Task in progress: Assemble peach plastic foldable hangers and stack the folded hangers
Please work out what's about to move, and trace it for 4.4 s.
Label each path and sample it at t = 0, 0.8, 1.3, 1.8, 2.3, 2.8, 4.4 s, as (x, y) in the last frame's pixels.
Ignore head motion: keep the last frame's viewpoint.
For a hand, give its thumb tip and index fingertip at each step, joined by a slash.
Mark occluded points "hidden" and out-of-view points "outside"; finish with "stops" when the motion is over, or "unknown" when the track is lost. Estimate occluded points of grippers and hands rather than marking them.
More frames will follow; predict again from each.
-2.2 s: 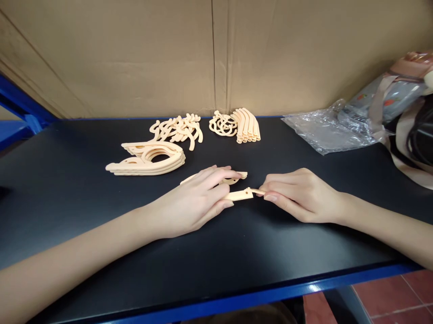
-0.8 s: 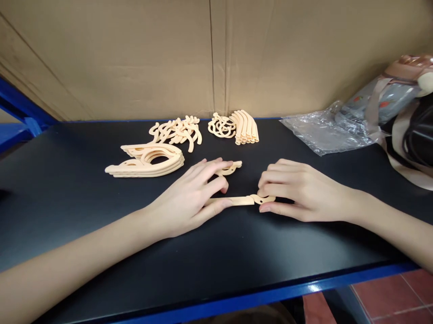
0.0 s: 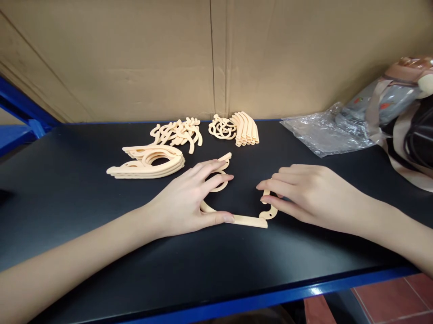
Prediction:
peach foldable hanger: (223, 197) (221, 208) (226, 198) (245, 197) (240, 199) (238, 204) hidden
left hand: (234, 218)/(232, 179) (212, 180)/(231, 172) (212, 182)/(232, 177) (221, 193)/(236, 177) (232, 221)/(237, 179) (231, 226)/(240, 182) unknown
right hand: (265, 200)/(262, 193) (266, 244)/(243, 233) (267, 207)/(243, 209) (265, 179)/(256, 171) (253, 226)/(239, 178) (257, 225)/(236, 177) (257, 175)/(252, 178)

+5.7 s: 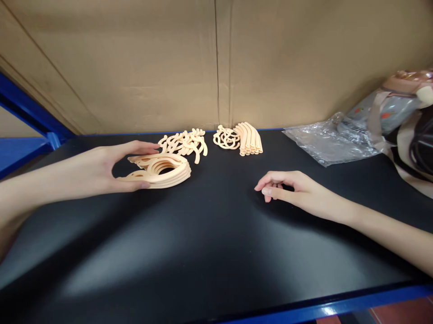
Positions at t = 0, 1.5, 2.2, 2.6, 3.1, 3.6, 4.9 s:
left hand: (151, 180)/(157, 150) (138, 181)/(145, 155) (138, 180)/(144, 155) (136, 180)/(143, 142) (161, 156)/(163, 135) (184, 144)/(196, 139) unknown

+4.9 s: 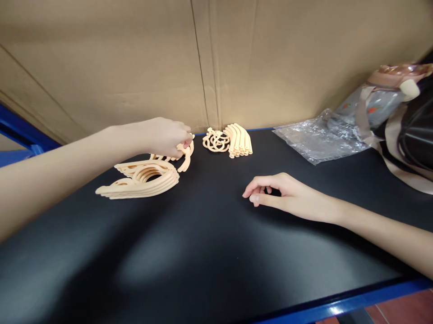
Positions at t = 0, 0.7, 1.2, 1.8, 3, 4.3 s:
pair of small peach hanger end pieces: hidden (184, 154) (187, 155) (224, 194) (225, 191) (226, 187)
right hand: (250, 199)/(246, 201) (250, 200)/(246, 202) (251, 200)/(246, 201) (251, 195)/(255, 200) (246, 194)/(241, 192) (248, 180)/(244, 177)

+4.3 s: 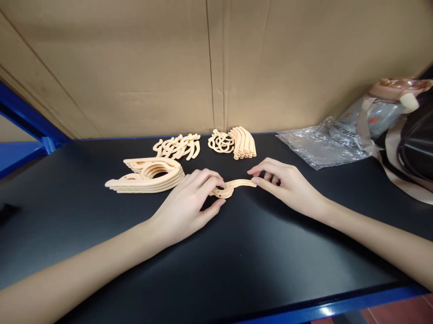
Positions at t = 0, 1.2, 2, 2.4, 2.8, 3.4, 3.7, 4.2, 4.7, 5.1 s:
peach hanger hook: hidden (214, 140) (212, 147) (219, 172) (228, 174) stops
left hand: (222, 198)/(226, 191) (221, 212)/(206, 224) stops
right hand: (253, 180)/(249, 177) (217, 144)/(221, 149) (218, 148)/(221, 152) (228, 173)/(229, 178) (236, 177)/(235, 181) (251, 136)/(255, 137) (242, 135)/(251, 135) (245, 136)/(253, 136) (247, 134)/(253, 133) (256, 141)/(258, 134)

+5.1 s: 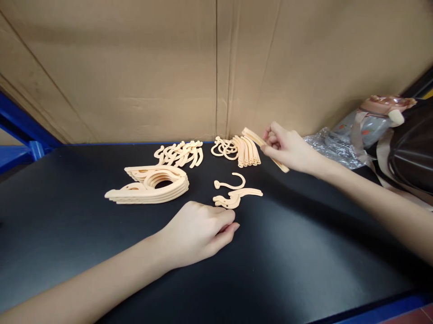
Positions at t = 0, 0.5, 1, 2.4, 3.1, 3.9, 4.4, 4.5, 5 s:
pair of small peach hanger end pieces: (235, 197) (235, 197) (235, 197) (235, 197) (244, 192) (242, 194) (239, 196) stops
peach hanger hook: (234, 183) (234, 183) (234, 183) (245, 174) (281, 169) (278, 184) (271, 212) (271, 212) (266, 201)
long peach hanger arm: (265, 149) (276, 182) (277, 185) hidden (280, 188) (286, 205) (276, 241) (274, 244) (240, 248)
long peach hanger arm: (267, 147) (277, 178) (278, 180) hidden (285, 181) stops
left hand: (234, 224)/(218, 237) (232, 217)/(217, 234) (229, 202)/(225, 209) (239, 210)/(237, 180) (240, 221)/(248, 206) (237, 218)/(246, 209) (252, 236)/(267, 211) (250, 233)/(265, 210) (246, 228)/(250, 214)
right hand: (263, 150)/(265, 143) (275, 183)/(272, 178) (275, 185)/(276, 181) (265, 214)/(247, 182) (277, 177)/(287, 174) (276, 194)/(282, 189) (261, 223)/(277, 213) (258, 225)/(277, 214) (261, 240)/(266, 210)

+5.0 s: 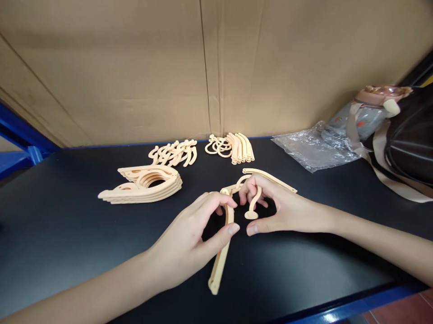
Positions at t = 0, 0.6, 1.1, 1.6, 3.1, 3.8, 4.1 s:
peach hanger hook: (254, 197) (250, 190) (247, 191) (244, 188) (244, 194) (247, 192) (248, 190)
long peach hanger arm: (224, 243) (203, 219) (194, 223) (200, 218) (212, 221) (209, 220) (205, 220)
left hand: (232, 224)/(237, 210) (216, 224)/(226, 230) (227, 227)/(223, 232) (222, 222)/(224, 226) (239, 229)/(232, 230) (237, 229)/(231, 226) (234, 225)/(227, 225)
right hand: (246, 235)/(252, 206) (245, 209)/(260, 197) (244, 216)/(240, 199) (242, 209)/(240, 205) (248, 215)/(243, 207) (246, 210)/(243, 205) (243, 207)/(243, 205)

